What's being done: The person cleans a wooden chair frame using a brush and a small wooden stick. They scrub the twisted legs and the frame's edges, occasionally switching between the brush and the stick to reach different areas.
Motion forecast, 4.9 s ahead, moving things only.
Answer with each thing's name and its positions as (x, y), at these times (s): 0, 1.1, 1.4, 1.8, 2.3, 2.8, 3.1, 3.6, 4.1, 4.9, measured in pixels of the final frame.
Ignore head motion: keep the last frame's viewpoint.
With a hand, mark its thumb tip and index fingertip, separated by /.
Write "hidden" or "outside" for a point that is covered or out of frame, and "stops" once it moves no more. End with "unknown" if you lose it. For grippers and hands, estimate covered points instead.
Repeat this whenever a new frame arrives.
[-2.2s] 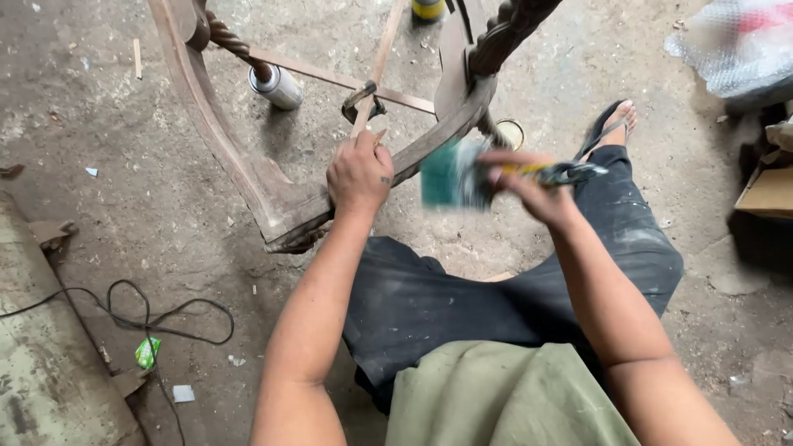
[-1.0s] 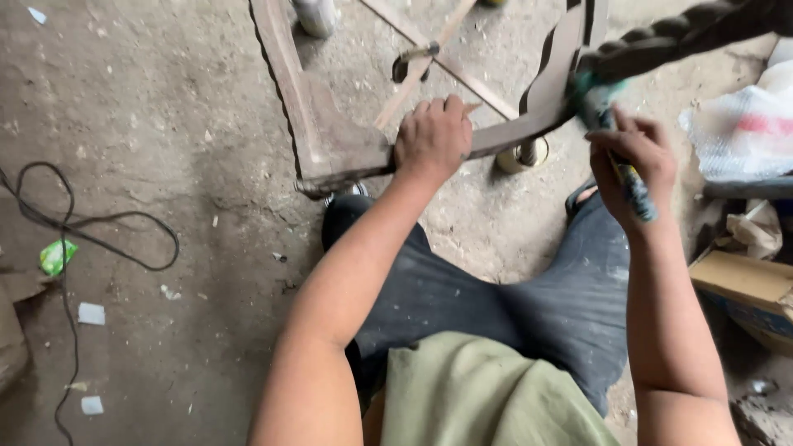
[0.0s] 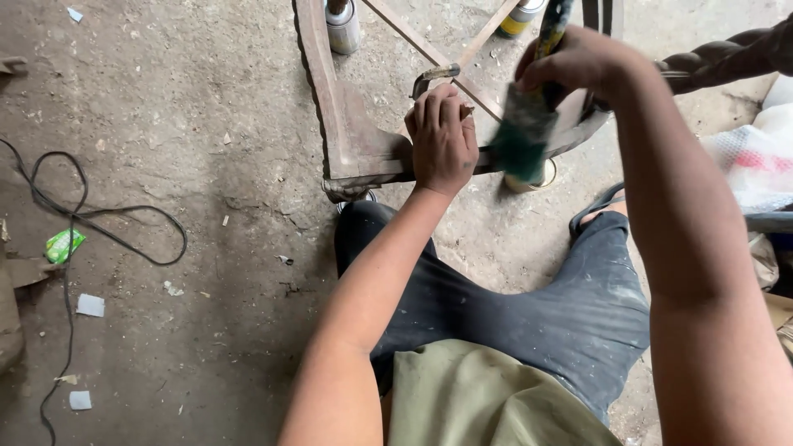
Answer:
green-bristled paintbrush: (530, 111) (559, 91) (565, 80) (529, 218) (540, 199) outside (669, 156) outside outside (718, 189)
small flat wooden stick: (466, 111) (451, 123) (455, 122) hidden hidden hidden hidden hidden hidden hidden
left hand: (468, 115)/(463, 107) (448, 122)/(449, 118) (452, 119)/(453, 113) (465, 111)/(458, 118) (472, 114)/(467, 119) (474, 122)/(465, 111) (471, 114)/(466, 124) (468, 115)/(461, 121) (474, 112)/(467, 112) (488, 108)/(481, 107)
right hand: (524, 83)/(518, 77) (557, 35)/(563, 53) (549, 80)/(554, 63) (533, 223)/(547, 217) (557, 213)/(555, 202) outside (653, 177)/(675, 163) outside outside (732, 215)/(743, 194)

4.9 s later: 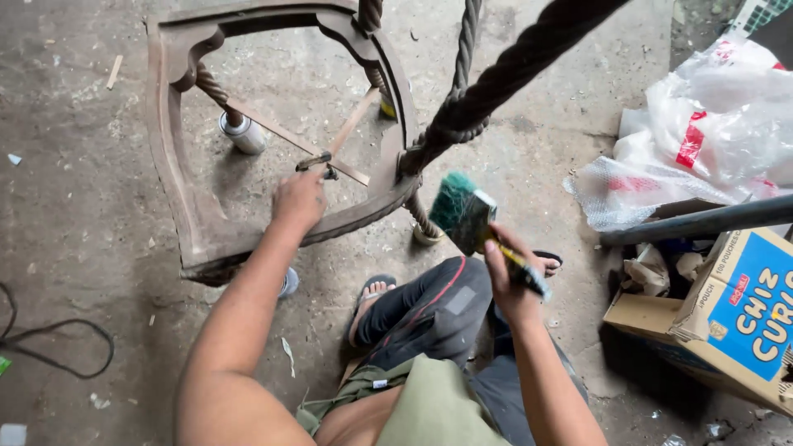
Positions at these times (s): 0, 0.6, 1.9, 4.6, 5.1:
green-bristled paintbrush: (475, 223) (411, 169) (450, 154) (368, 103) (374, 119)
left hand: (321, 187)/(320, 187) (375, 148)/(377, 152) (383, 156)/(386, 155) (373, 87)/(369, 96) (382, 99)/(375, 106)
right hand: (488, 241)/(494, 223) (400, 234)/(386, 207) (429, 207)/(462, 175) unknown

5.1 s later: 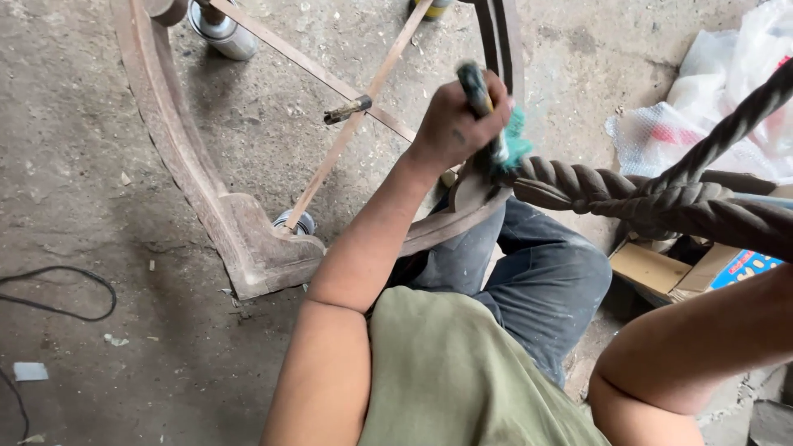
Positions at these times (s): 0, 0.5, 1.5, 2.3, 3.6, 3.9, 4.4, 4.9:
green-bristled paintbrush: (493, 130) (483, 75) (461, 27) (573, 74) (512, 334) (524, 308) (516, 345) (400, 107)
small flat wooden stick: hidden hidden hidden hidden hidden (599, 308) (569, 308) (673, 291)
left hand: (511, 100)/(500, 112) (492, 40)/(491, 40) (432, 7)/(440, 28) (589, 40)/(571, 61) (532, 326)/(550, 274) (557, 320)/(580, 302) (574, 312)/(564, 321) (438, 103)/(441, 101)

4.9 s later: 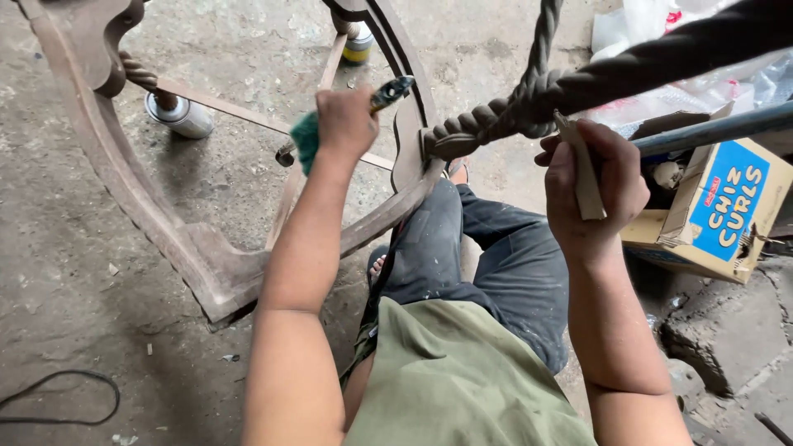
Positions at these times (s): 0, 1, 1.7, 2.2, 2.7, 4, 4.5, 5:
green-bristled paintbrush: (337, 121) (345, 137) (348, 137) (345, 137) (349, 133) stops
small flat wooden stick: (582, 171) (558, 158) (584, 136) (552, 161) (535, 184) (533, 167) (562, 158) (555, 161)
left hand: (369, 109)/(370, 107) (372, 132)/(378, 132) (373, 131)/(379, 130) (372, 131)/(378, 130) (385, 131)/(383, 126) (383, 133)/(379, 132) (374, 132)/(381, 130) (375, 133)/(381, 130)
right hand: (572, 147)/(586, 130) (550, 134)/(550, 119) (555, 122)/(557, 103) (543, 132)/(541, 118) (517, 154)/(522, 134) (519, 137)/(522, 110) (546, 131)/(549, 119) (539, 133)/(545, 121)

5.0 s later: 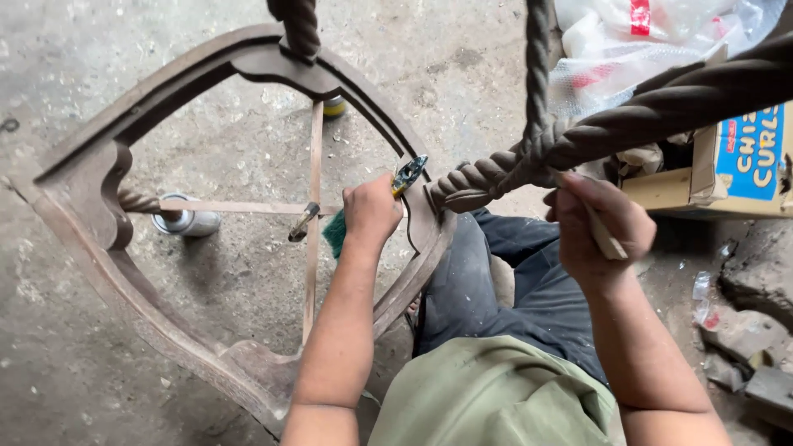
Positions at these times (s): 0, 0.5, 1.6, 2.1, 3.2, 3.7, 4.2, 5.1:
small flat wooden stick: (595, 223) (570, 229) (556, 231) (555, 208) (589, 220) (598, 218) (583, 211) (601, 220)
right hand: (568, 196)/(571, 184) (561, 186)/(564, 180) (547, 202)/(544, 199) (543, 176)/(545, 171) (571, 180)/(575, 173) (593, 177)/(595, 169) (578, 185)/(585, 167) (593, 188)/(595, 176)

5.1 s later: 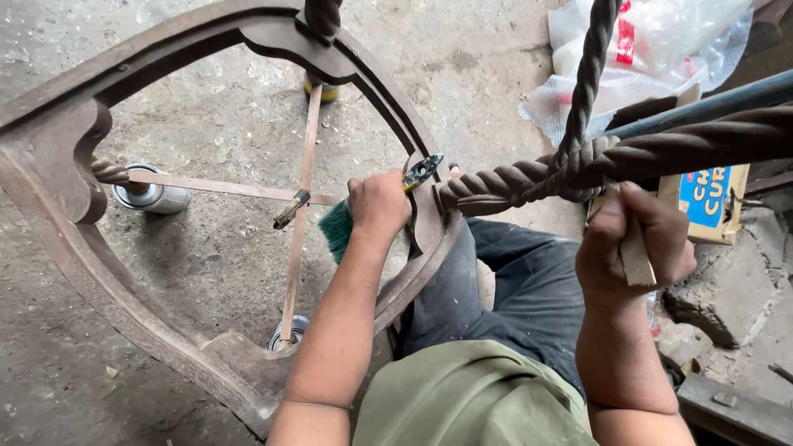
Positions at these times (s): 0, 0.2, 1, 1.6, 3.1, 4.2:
small flat wooden stick: (631, 238) (646, 238) (597, 241) (611, 240) (627, 237) (643, 235)
right hand: (626, 207)/(629, 195) (629, 195)/(626, 182) (603, 197)/(609, 204) (604, 203)/(610, 199) (598, 200)/(598, 200) (590, 226)/(595, 207)

